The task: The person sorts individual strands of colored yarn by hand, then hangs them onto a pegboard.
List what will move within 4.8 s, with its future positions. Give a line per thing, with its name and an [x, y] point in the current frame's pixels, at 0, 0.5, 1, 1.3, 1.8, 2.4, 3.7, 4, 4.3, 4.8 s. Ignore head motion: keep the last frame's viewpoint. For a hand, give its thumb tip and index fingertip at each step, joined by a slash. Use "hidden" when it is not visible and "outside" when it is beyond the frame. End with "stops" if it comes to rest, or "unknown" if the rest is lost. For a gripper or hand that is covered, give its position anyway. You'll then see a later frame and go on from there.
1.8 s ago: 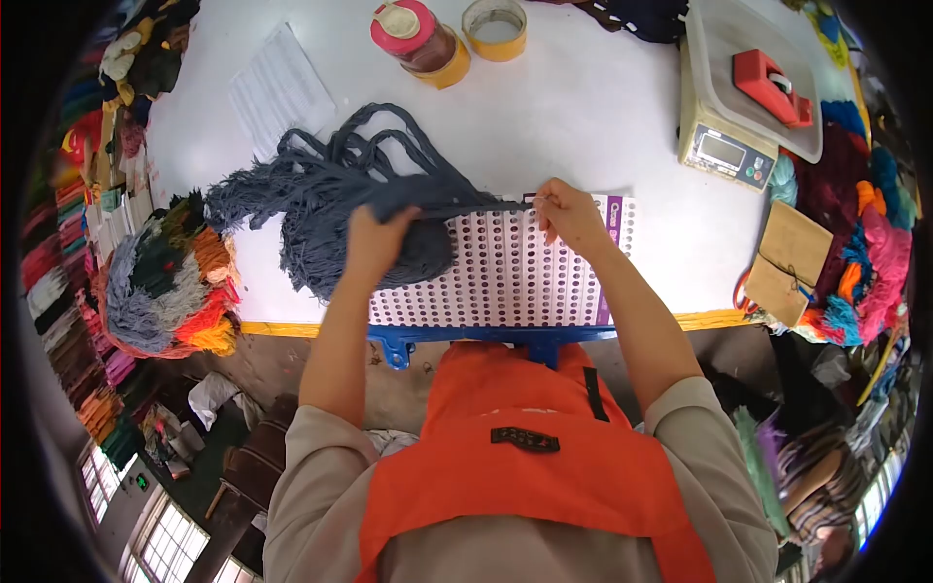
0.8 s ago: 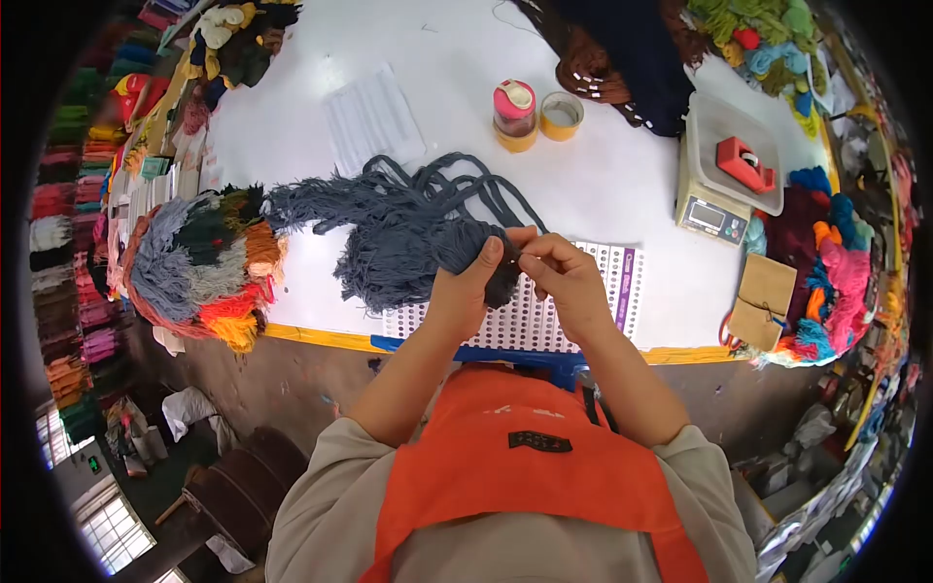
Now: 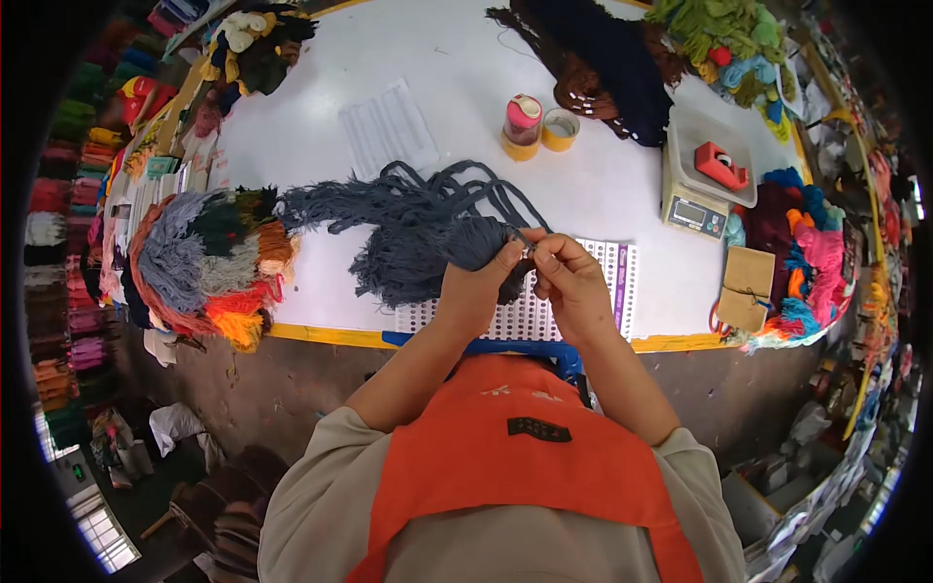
large blue-gray yarn hank: [478, 245] [450, 266] [460, 282] [445, 281] [450, 286] [443, 291] [453, 292] [443, 301] [445, 298] [441, 290]
left hand: [521, 247]/[530, 237] [477, 256]/[518, 237] [498, 286]/[525, 256] [466, 273]/[508, 253] [481, 284]/[521, 256] [448, 276]/[513, 256] [497, 297]/[512, 288] [474, 288]/[507, 287] [478, 290]/[519, 281] [486, 288]/[501, 279]
right hand: [540, 251]/[536, 254] [536, 259]/[526, 255] [513, 283]/[508, 277] [531, 276]/[525, 271] [508, 282]/[501, 277] [504, 300]/[499, 294] [516, 307]/[510, 297] [537, 294]/[525, 291] [515, 302]/[508, 292] [516, 292]/[507, 281]

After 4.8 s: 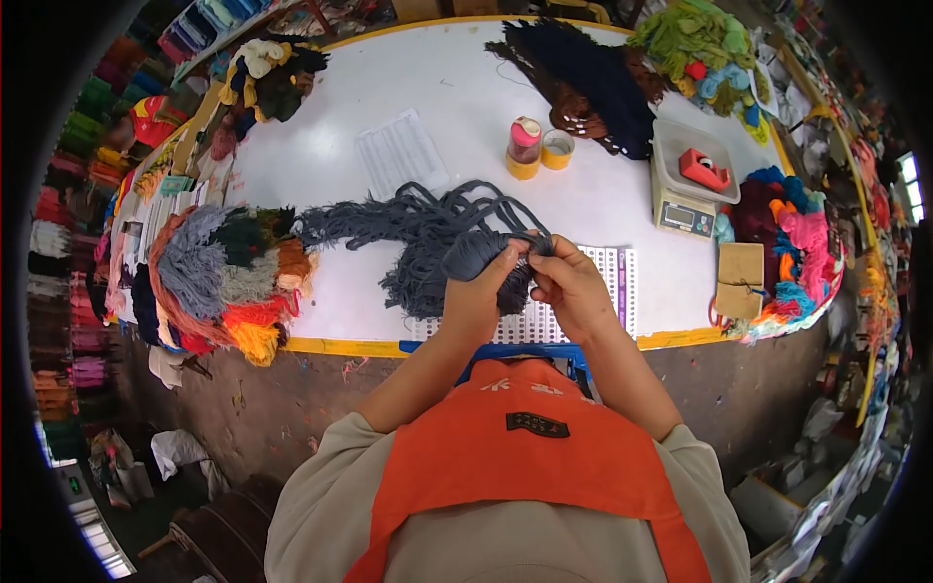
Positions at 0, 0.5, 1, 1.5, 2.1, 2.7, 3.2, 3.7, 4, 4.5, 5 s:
large blue-gray yarn hank: [474, 257] [429, 268] [394, 277] [507, 245] [521, 239] [514, 240] [528, 246] [511, 242] [519, 218] [519, 232] [506, 215]
thin bunch of blue-gray yarn strands: hidden [607, 261] [675, 310] [664, 268] [664, 261] [661, 262] [658, 260] [557, 216] [577, 225] [581, 236] [558, 217]
left hand: [512, 253]/[523, 246] [337, 224]/[343, 225] [305, 237]/[317, 232] [581, 244]/[582, 248] [588, 247]/[590, 250] [573, 245]/[569, 246] [590, 256]/[588, 258] [483, 201]/[491, 205] [557, 219]/[558, 223] [562, 247]/[549, 249] [511, 205]/[511, 202]
right hand: [536, 255]/[528, 249] [701, 256]/[696, 259] [761, 284]/[764, 285] [593, 246]/[593, 246] [595, 244]/[594, 243] [596, 248]/[595, 246] [591, 254]/[588, 243] [587, 254]/[589, 246] [586, 256]/[589, 247] [592, 244]/[591, 247] [591, 244]/[588, 247]

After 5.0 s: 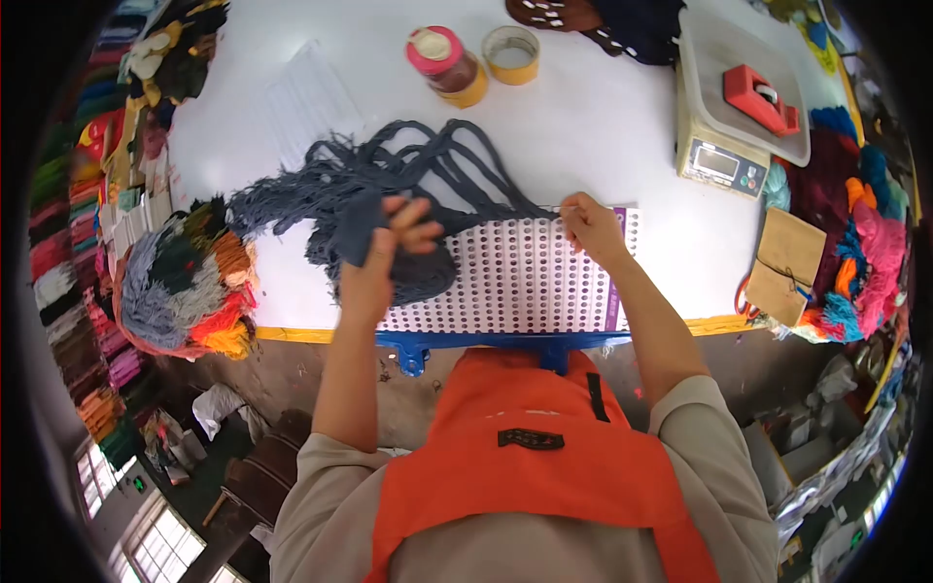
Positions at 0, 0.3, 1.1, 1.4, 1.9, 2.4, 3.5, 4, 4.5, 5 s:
large blue-gray yarn hank: [382, 238] [354, 298] [295, 487] [300, 504] [299, 495] [307, 503] [315, 498] [311, 507] [321, 497] [320, 502]
left hand: [381, 228]/[399, 200] [352, 290]/[400, 250] [319, 504]/[338, 490] [317, 518]/[340, 509] [308, 508]/[333, 493] [316, 517]/[344, 499] [335, 514]/[352, 495] [339, 525]/[352, 510] [316, 516]/[370, 477] [317, 519]/[364, 485]
right hand: [567, 213]/[564, 214] [536, 235]/[546, 210] [358, 513]/[358, 505] [361, 524]/[360, 511] [354, 526]/[349, 513] [350, 518]/[345, 503] [363, 522]/[352, 505] [375, 533]/[363, 518] [371, 524]/[370, 516] [369, 515]/[366, 504]

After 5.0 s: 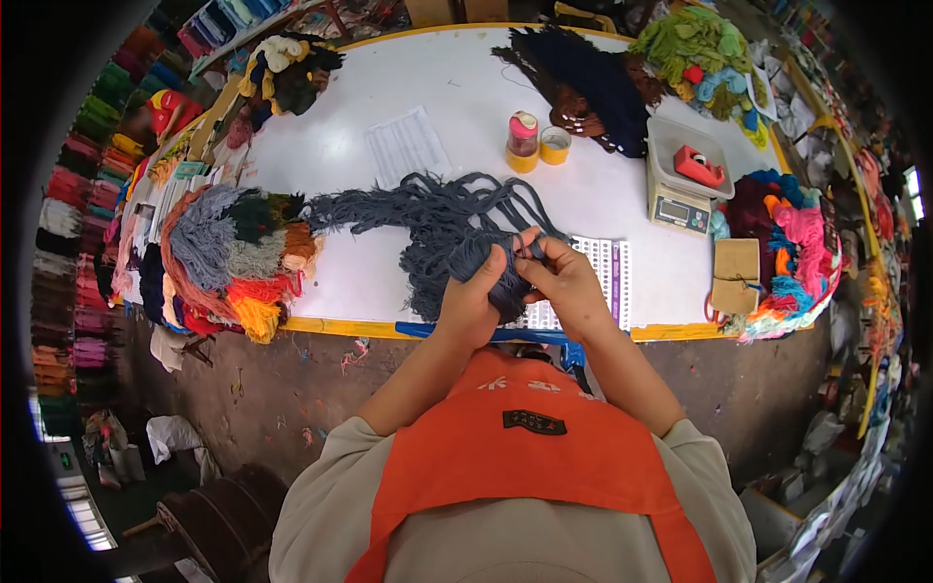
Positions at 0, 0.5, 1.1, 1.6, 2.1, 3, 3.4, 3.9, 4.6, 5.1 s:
large blue-gray yarn hank: [475, 262] [469, 260] [458, 256] [446, 264] [468, 256] [526, 229] [528, 223] [542, 220] [538, 217] [531, 218]
thin bunch of blue-gray yarn strands: hidden hidden [513, 262] [617, 282] [660, 304] [663, 269] [659, 265] [657, 261] [575, 223] [590, 238]
left hand: [492, 243]/[526, 233] [485, 242]/[516, 238] [484, 246]/[495, 250] [319, 221]/[327, 222] [448, 223]/[458, 222] [589, 238]/[590, 238] [576, 227]/[576, 229] [594, 234]/[595, 235] [548, 208]/[554, 214] [582, 228]/[581, 229]
right hand: [520, 264]/[518, 257] [543, 247]/[529, 239] [526, 271]/[520, 276] [723, 267]/[720, 272] [694, 256]/[688, 256] [600, 235]/[598, 232] [599, 236]/[597, 237] [598, 238]/[595, 236] [592, 243]/[594, 238] [591, 244]/[593, 239]

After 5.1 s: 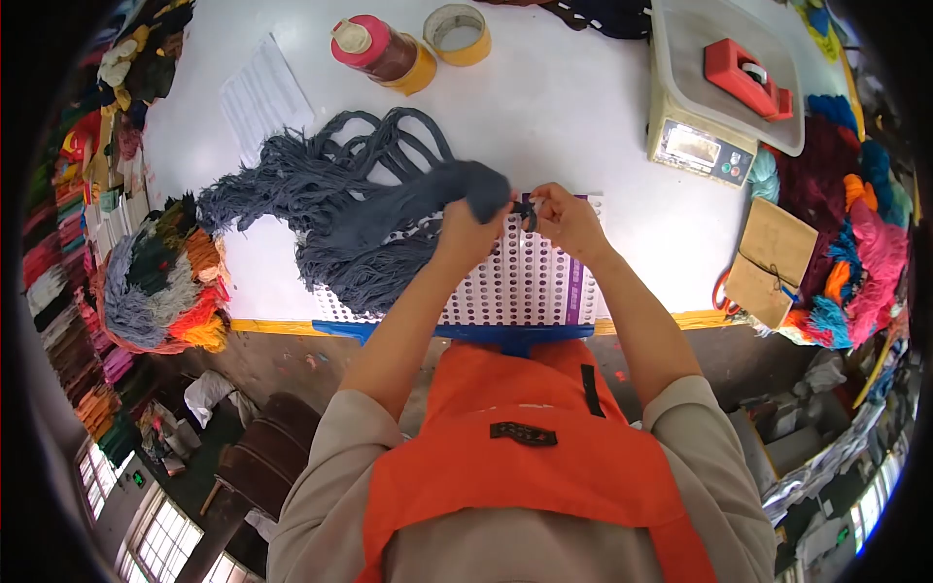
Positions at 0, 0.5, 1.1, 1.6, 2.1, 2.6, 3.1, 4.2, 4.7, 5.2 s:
large blue-gray yarn hank: [408, 207] [419, 205] [288, 315] [181, 419] [206, 481] [204, 499] [214, 461] [213, 524] stops
thin bunch of blue-gray yarn strands: [525, 214] [506, 209] hidden hidden hidden hidden hidden hidden hidden hidden
left hand: [505, 207]/[505, 204] [471, 213]/[456, 209] [229, 313]/[296, 239] [157, 458]/[153, 377] [153, 496]/[144, 440] [144, 521]/[135, 476] [143, 403]/[175, 396] [207, 540]/[220, 528] [205, 535]/[226, 533] [214, 534]/[222, 530]
right hand: [527, 223]/[536, 202] [540, 203]/[539, 207] [518, 216]/[533, 185] [263, 449]/[266, 432] [251, 498]/[256, 469] [258, 494]/[208, 456] [216, 500]/[219, 473] [245, 545]/[244, 534] [245, 555]/[245, 541] [244, 546]/[244, 532]

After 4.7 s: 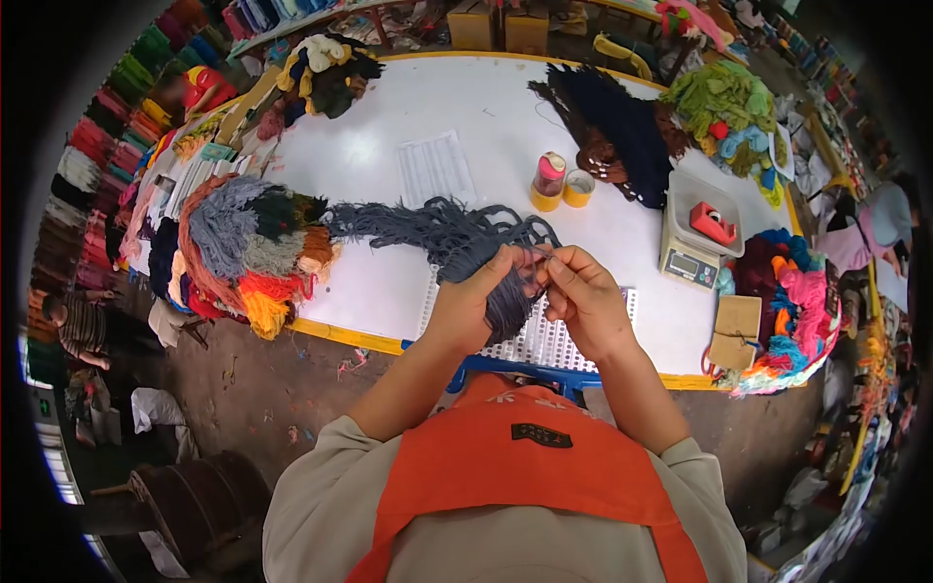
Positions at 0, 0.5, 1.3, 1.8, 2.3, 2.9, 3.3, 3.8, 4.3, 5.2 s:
large blue-gray yarn hank: [481, 270] [487, 266] [489, 267] [495, 275] [499, 278] stops
left hand: [504, 251]/[537, 252] [516, 253]/[534, 249] [513, 252]/[536, 249] [511, 253]/[548, 253] [522, 259]/[551, 257] [513, 255]/[551, 262] [514, 256]/[548, 259] [532, 269]/[551, 263] [513, 259]/[542, 262] [535, 277]/[544, 265]
right hand: [556, 261]/[546, 265] [538, 271]/[534, 271] [555, 263]/[545, 269] [541, 282]/[537, 272] [541, 283]/[536, 279] [560, 273]/[552, 273] [551, 279]/[543, 272] [548, 280]/[542, 269] [570, 271]/[563, 268] [555, 282]/[548, 272]

